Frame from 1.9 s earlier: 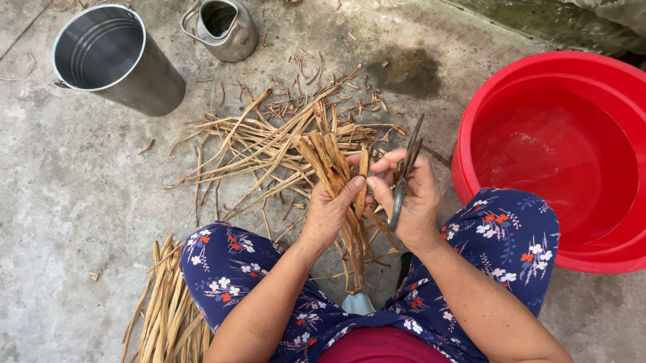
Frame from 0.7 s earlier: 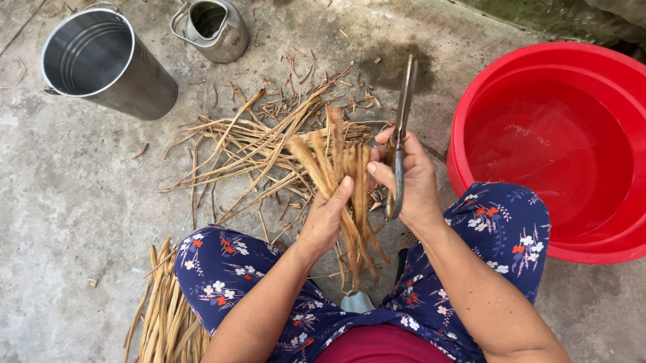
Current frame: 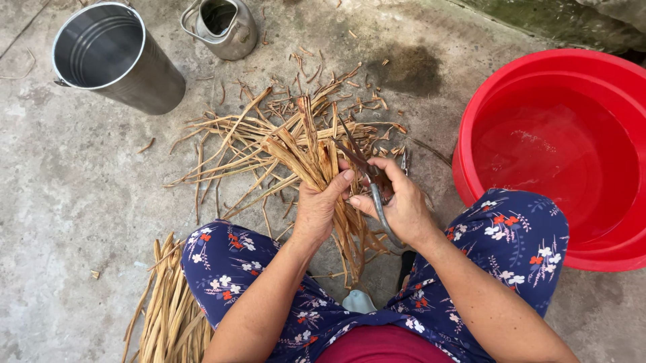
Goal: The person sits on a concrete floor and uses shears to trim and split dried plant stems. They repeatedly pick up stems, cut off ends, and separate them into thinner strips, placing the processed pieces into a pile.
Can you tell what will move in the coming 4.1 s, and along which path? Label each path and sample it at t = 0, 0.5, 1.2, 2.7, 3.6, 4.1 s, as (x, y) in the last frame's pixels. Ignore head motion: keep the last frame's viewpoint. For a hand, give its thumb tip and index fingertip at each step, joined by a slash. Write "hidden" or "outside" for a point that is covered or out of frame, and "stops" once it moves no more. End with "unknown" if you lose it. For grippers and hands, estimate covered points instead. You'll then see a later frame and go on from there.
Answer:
large metal shears: (367, 173) (365, 171) (390, 186) (410, 139) (369, 172) (372, 174)
bundle of dried stems: (329, 187) (328, 186) (348, 189) (346, 194) (337, 190) (339, 192)
left hand: (347, 175)/(346, 166) (348, 172)/(346, 165) (365, 185)/(367, 169) (353, 171)/(356, 170) (344, 172)/(348, 164) (348, 172)/(353, 172)
right hand: (351, 202)/(369, 165) (349, 200)/(368, 167) (360, 189)/(378, 165) (385, 173)/(388, 143) (350, 195)/(364, 164) (354, 193)/(364, 177)

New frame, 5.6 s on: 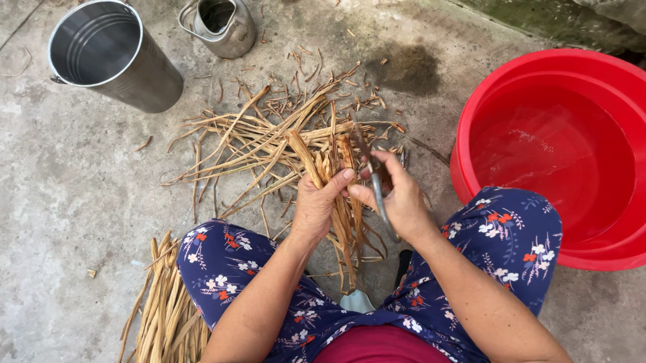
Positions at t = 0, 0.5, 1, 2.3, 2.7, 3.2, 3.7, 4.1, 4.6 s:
large metal shears: (371, 169) (363, 172) (390, 164) (367, 164) (361, 173) (361, 177) (360, 173) (381, 154) (355, 161)
left hand: (349, 173)/(347, 165) (345, 171)/(344, 164) (348, 171)/(350, 167) (336, 163)/(333, 156) (340, 163)/(336, 158) (339, 162)/(335, 158) (338, 162)/(338, 158) (337, 161)/(339, 157) (344, 150)/(340, 134)
right hand: (351, 191)/(366, 159) (345, 199)/(364, 163) (363, 179)/(374, 163) (350, 190)/(368, 155) (342, 202)/(363, 164) (345, 199)/(358, 173) (340, 199)/(359, 165) (360, 171)/(368, 163) (338, 193)/(348, 156)

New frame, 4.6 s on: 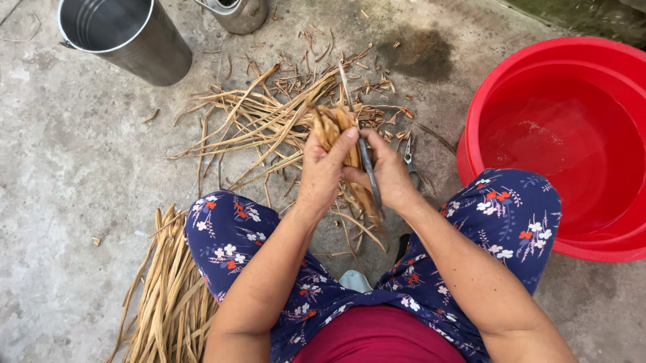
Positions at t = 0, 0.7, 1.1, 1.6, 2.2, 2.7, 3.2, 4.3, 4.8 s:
large metal shears: (361, 143) (408, 185) (374, 207) (395, 144) (389, 141) (381, 147) (374, 145) (379, 141) (380, 137)
bundle of dried stems: (348, 161) (324, 149) (288, 148) (281, 103) (293, 121) (291, 122) (292, 124) (298, 125) (300, 129)
left hand: (352, 129)/(348, 114) (291, 93)/(300, 85) (244, 67)/(258, 61) (299, 99)/(309, 102) (305, 112)/(323, 107) (307, 113)/(310, 111) (315, 118)/(315, 110) (317, 122)/(317, 99) (324, 127)/(325, 101)
right hand: (342, 174)/(354, 138) (367, 201)/(377, 179) (362, 242)/(356, 207) (392, 175)/(398, 138) (384, 167)/(384, 140) (370, 179)/(382, 138) (366, 176)/(380, 137) (369, 176)/(381, 135) (369, 171)/(383, 132)

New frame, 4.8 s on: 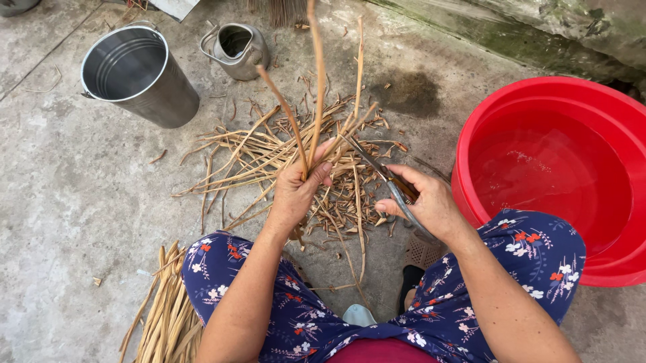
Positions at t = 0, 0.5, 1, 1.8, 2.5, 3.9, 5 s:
large metal shears: (386, 175) (421, 160) (440, 152) (401, 179) (352, 196) (454, 129) (511, 131)
bundle of dried stems: (307, 169) (311, 173) (309, 184) (328, 191) (312, 162) (181, 321) hidden
bundle of dried stems: hidden hidden hidden hidden hidden (272, 158) (301, 133)
left hand: (331, 167)/(330, 143) (328, 175)/(336, 153) (331, 194)/(343, 174) (344, 201)/(353, 185) (319, 151)/(327, 147) (137, 356)/(168, 343) (317, 142)/(298, 125)
right hand: (377, 209)/(387, 170) (403, 186)/(407, 158) (420, 178)/(424, 157) (389, 204)/(398, 177) (331, 211)/(336, 180) (443, 143)/(441, 135) (516, 156)/(492, 154)

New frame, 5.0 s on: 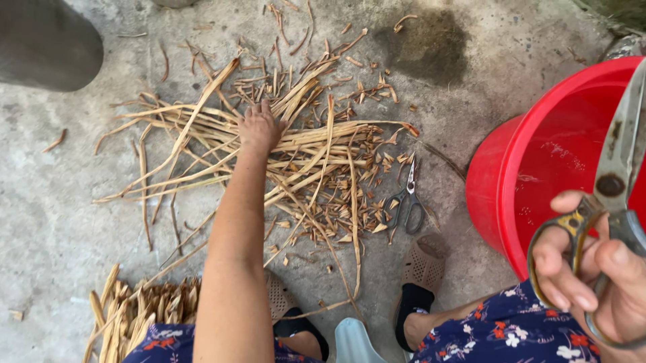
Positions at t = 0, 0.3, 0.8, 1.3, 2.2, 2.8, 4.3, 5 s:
large metal shears: (610, 192) (610, 200) (614, 212) (617, 218) outside (534, 211) (605, 232) (522, 218)
bundle of dried stems: (271, 119) (275, 121) (206, 97) (307, 147) (369, 180) (468, 281) (393, 286) (428, 306)
left hand: (293, 120)/(264, 91) (288, 113)/(274, 100) (213, 97)/(194, 101) (328, 152)/(306, 145) (382, 184)/(378, 171) (455, 296)/(460, 266) (406, 279)/(404, 262) (433, 293)/(429, 223)
right hand: (616, 244)/(563, 211) (622, 254)/(569, 221) (638, 241)/(575, 224) (626, 238)/(572, 220) outside/(612, 214) (477, 257)/(496, 199) (545, 261)/(577, 208) (452, 262)/(483, 212)

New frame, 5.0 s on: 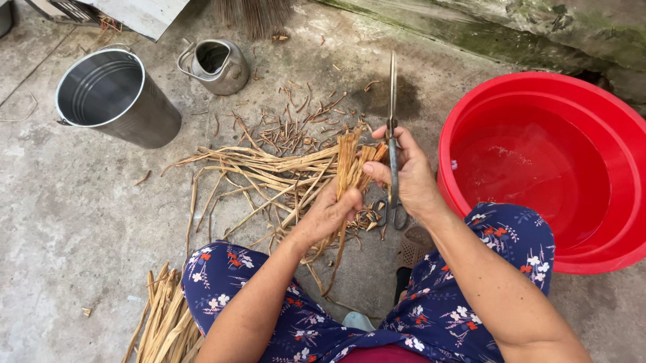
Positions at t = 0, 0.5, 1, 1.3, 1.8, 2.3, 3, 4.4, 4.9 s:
large metal shears: (392, 131) (407, 124) (400, 133) (391, 131) (394, 132) (364, 168) (348, 171) (395, 142) (368, 174)
bundle of dried stems: (348, 187) (333, 189) (334, 187) (339, 187) (327, 189) (317, 187) (321, 187) (334, 193) (336, 188)
left hand: (359, 190)/(361, 163) (353, 184)/(355, 176) (354, 183)/(357, 174) (355, 184)/(361, 175) (351, 185)/(344, 176) (327, 169)/(332, 162) (332, 170)/(334, 166) (350, 181)/(358, 166) (353, 184)/(346, 171)
right hand: (363, 165)/(374, 134) (378, 154)/(395, 118) (368, 163)/(386, 131) (365, 158)/(379, 128) (366, 162)/(379, 133) (344, 192)/(361, 155) (332, 196)/(348, 168) (364, 167)/(371, 141) (338, 195)/(352, 163)

